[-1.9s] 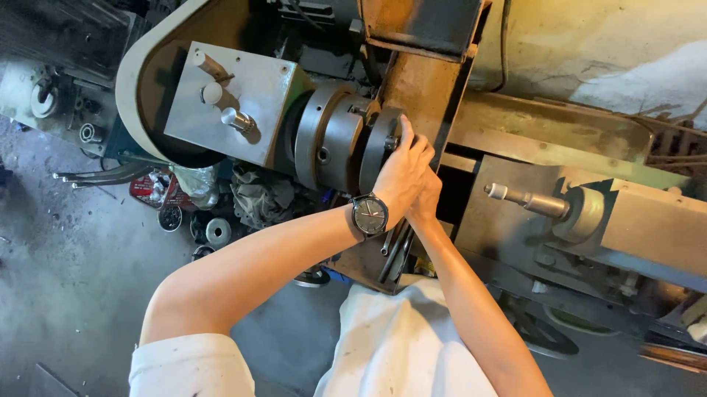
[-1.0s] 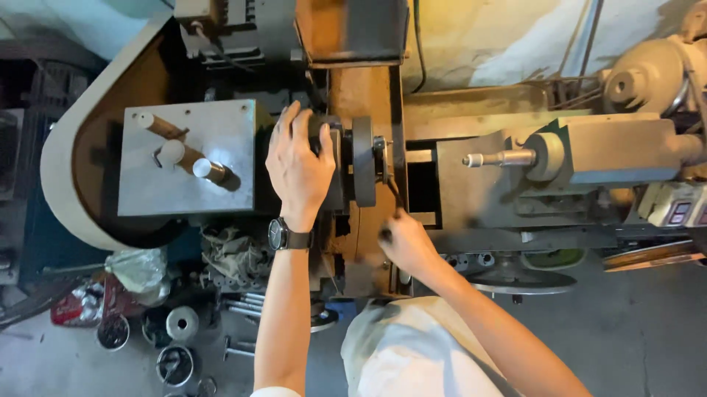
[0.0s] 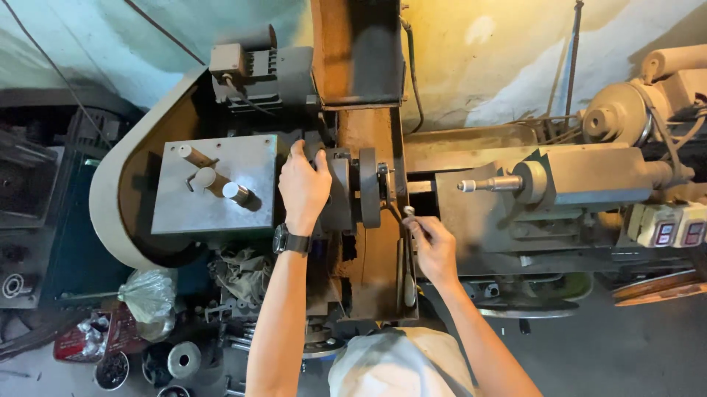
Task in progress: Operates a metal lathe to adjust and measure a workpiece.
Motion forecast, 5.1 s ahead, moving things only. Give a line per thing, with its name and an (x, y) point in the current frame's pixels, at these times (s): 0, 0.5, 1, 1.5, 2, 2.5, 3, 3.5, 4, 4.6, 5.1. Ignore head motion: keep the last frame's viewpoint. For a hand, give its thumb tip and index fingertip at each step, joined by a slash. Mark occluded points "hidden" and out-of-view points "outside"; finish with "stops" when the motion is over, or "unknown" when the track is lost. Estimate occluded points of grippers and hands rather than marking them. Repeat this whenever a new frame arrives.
round steel lathe chuck with mounted workpiece: (337, 189) (337, 188) (333, 187) (331, 192) (335, 195) (333, 188) (333, 186) (337, 190) (338, 186) (328, 191) (322, 190)
small silver combination wrench: (412, 229) (405, 214) (395, 213) (401, 220) (395, 220) (394, 215) (404, 216) (398, 226) (385, 267) (404, 267) (404, 267)
straight steel rod: (400, 276) (400, 276) (400, 276) (400, 276) (400, 276) (400, 276) (400, 276) (400, 276) (400, 276) (420, 291) (446, 271)
left hand: (320, 152)/(299, 141) (319, 151)/(300, 142) (319, 151)/(295, 149) (314, 193)/(290, 177) (324, 157)/(296, 146) (317, 160)/(295, 152) (318, 201)/(294, 185) (321, 168)/(304, 155) (321, 165)/(300, 152) (322, 140)/(300, 141) (318, 170)/(296, 166)
right hand: (412, 224)/(408, 220) (401, 222)/(399, 204) (392, 226)/(391, 201) (397, 226)/(395, 207) (394, 228)/(390, 204) (392, 224)/(392, 208) (398, 223)/(396, 205) (391, 227)/(393, 213) (388, 249)/(396, 246) (435, 306)/(434, 297) (449, 282)/(448, 276)

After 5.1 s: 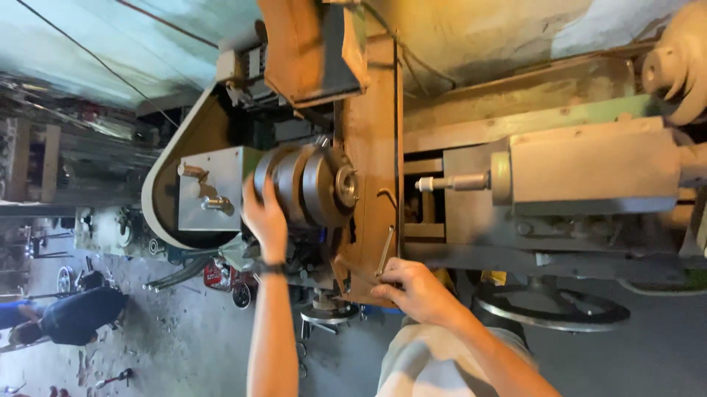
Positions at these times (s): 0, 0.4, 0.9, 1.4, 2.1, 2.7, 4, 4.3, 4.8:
straight steel rod: (370, 280) (391, 259) (398, 217) (348, 114) (381, 94) (426, 124) (410, 149) (385, 132) (329, 113)
left hand: (271, 180)/(258, 177) (290, 252)/(280, 245) (283, 157)/(276, 148) (289, 148)/(276, 152) (282, 152)/(268, 155) (322, 254)/(308, 246) (293, 246)/(273, 238) (267, 171)/(257, 159) (278, 144)/(268, 150)
right hand: (376, 289)/(381, 282) (384, 273)/(385, 268) (389, 219)/(388, 224) (340, 115)/(349, 116) (370, 92)/(369, 104) (415, 119)/(411, 129) (394, 149)/(392, 157) (373, 130)/(374, 139) (318, 118)/(329, 126)

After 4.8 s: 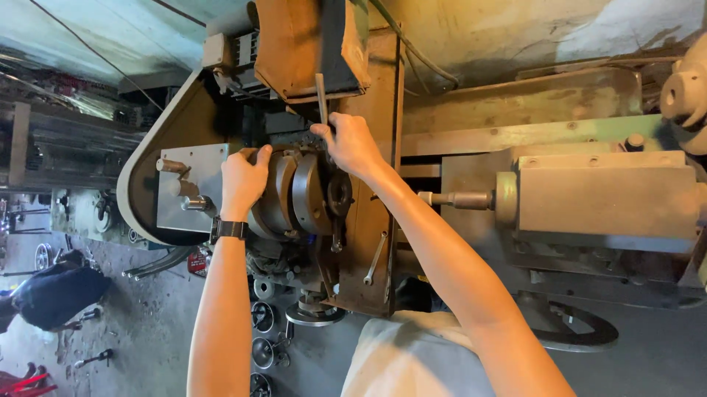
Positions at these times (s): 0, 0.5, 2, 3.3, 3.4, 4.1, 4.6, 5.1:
straight steel rod: (325, 119) (321, 112) (382, 119) (358, 113) (367, 114) (382, 120) (396, 115) (344, 119)
left hand: (269, 147)/(259, 151) (269, 145)/(259, 151) (270, 158)/(260, 148) (272, 180)/(259, 174) (278, 213)/(261, 206) (267, 172)/(250, 161) (283, 232)/(258, 224) (278, 147)/(268, 150)
right hand: (314, 123)/(325, 131) (308, 123)/(325, 133) (369, 113)/(375, 128) (347, 107)/(356, 117) (352, 109)/(362, 121) (368, 116)/(379, 134) (379, 112)/(386, 127) (335, 113)/(343, 121)

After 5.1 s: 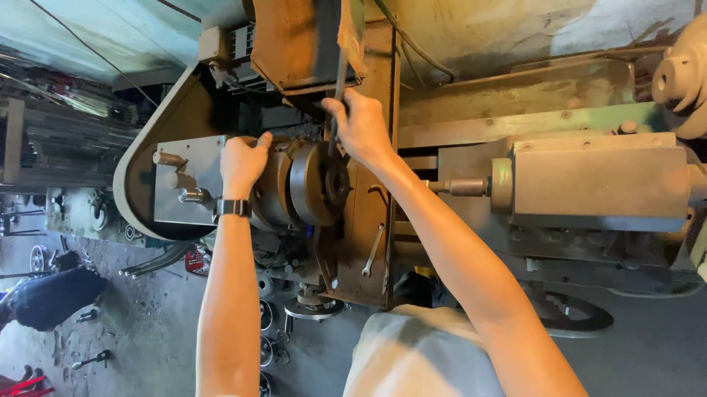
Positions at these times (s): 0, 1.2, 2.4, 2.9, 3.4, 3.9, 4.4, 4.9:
round steel lathe chuck with mounted workpiece: (296, 183) (292, 182) (287, 188) (283, 188) (284, 185) (288, 186) (292, 181) (290, 179)
straight steel rod: (337, 105) (329, 105) (318, 112) (326, 104) (363, 106) (393, 238) (367, 253) (366, 267)
left hand: (269, 135)/(259, 139) (256, 149)/(241, 151) (248, 157)/(240, 151) (247, 157)/(234, 155) (302, 257)/(281, 244) (249, 158)/(240, 147) (268, 140)/(255, 145) (267, 138)/(255, 141)
right hand: (328, 98)/(336, 106) (316, 111)/(328, 120) (304, 117)/(317, 124) (311, 107)/(322, 119) (354, 96)/(362, 110) (387, 235)/(383, 229) (372, 259)/(371, 248) (376, 212)/(373, 208)

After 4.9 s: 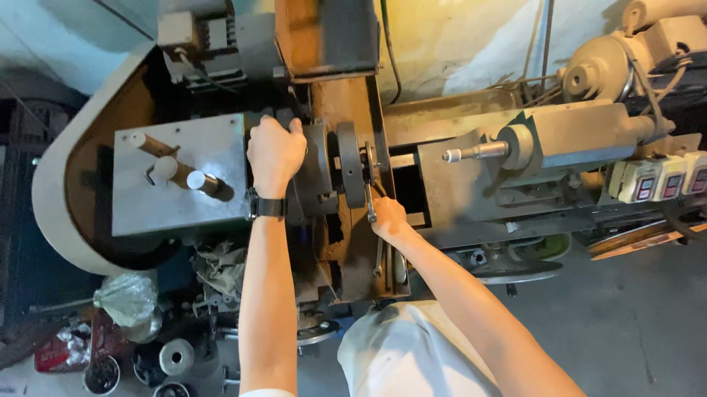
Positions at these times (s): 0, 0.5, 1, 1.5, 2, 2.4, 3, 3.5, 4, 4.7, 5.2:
small silver combination wrench: (379, 251) (392, 235) (392, 200) (380, 194) (384, 199) (383, 194) (380, 197) (389, 198) (378, 200) (388, 241) (388, 241)
left hand: (298, 120)/(274, 129) (298, 126)/(274, 135) (296, 130)/(272, 135) (298, 131)/(274, 140) (294, 132)/(272, 138) (293, 139)/(269, 134) (293, 155)/(266, 144) (298, 202)/(267, 189) (290, 161)/(264, 144) (284, 149)/(261, 136) (283, 126)/(260, 136)
right hand: (376, 214)/(371, 211) (388, 209)/(386, 207) (389, 188)/(387, 180) (377, 189)/(375, 179) (385, 190)/(380, 186) (384, 183)/(379, 175) (379, 187)/(377, 184) (388, 186)/(386, 179) (374, 191)/(370, 184) (376, 228)/(379, 219) (378, 229)/(379, 226)

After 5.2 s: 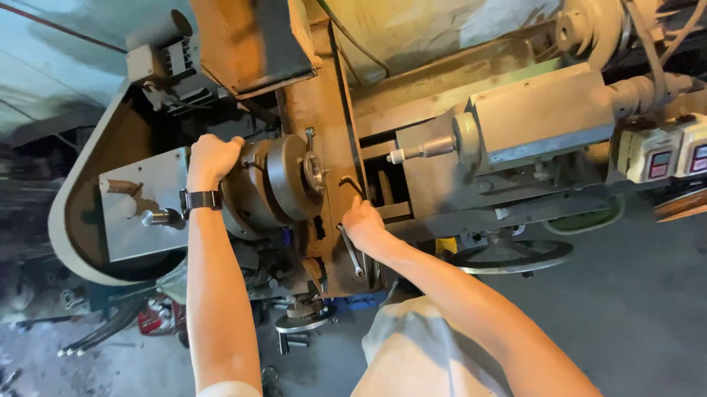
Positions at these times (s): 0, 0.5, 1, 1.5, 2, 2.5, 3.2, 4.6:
round steel lathe chuck with mounted workpiece: (271, 183) (277, 179) (292, 170) (275, 154) (275, 176) (275, 176) (275, 176) hidden
straight steel rod: (366, 265) (379, 276) (370, 282) (371, 251) (370, 227) (377, 220) stops
small chrome handwheel with crank handle: (306, 320) (306, 320) (306, 320) (306, 320) (306, 320) (320, 303) (318, 299) (360, 285)
large spoked handwheel: (508, 258) (508, 258) (508, 258) (508, 258) (508, 258) (508, 258) (508, 258) (496, 238)
left hand: (239, 138)/(223, 148) (272, 235)/(253, 229) (226, 139)/(216, 134) (244, 176)/(224, 171) (273, 330)/(267, 331) (314, 318)/(313, 317) (301, 313)/(299, 310) (574, 243)/(555, 213)
right hand: (356, 227)/(358, 223) (385, 269)/(385, 257) (396, 288)/(380, 281) (362, 248)/(373, 249) (361, 269)/(363, 257) (349, 324)/(348, 314) (342, 315)/(341, 305) (523, 255)/(534, 251)

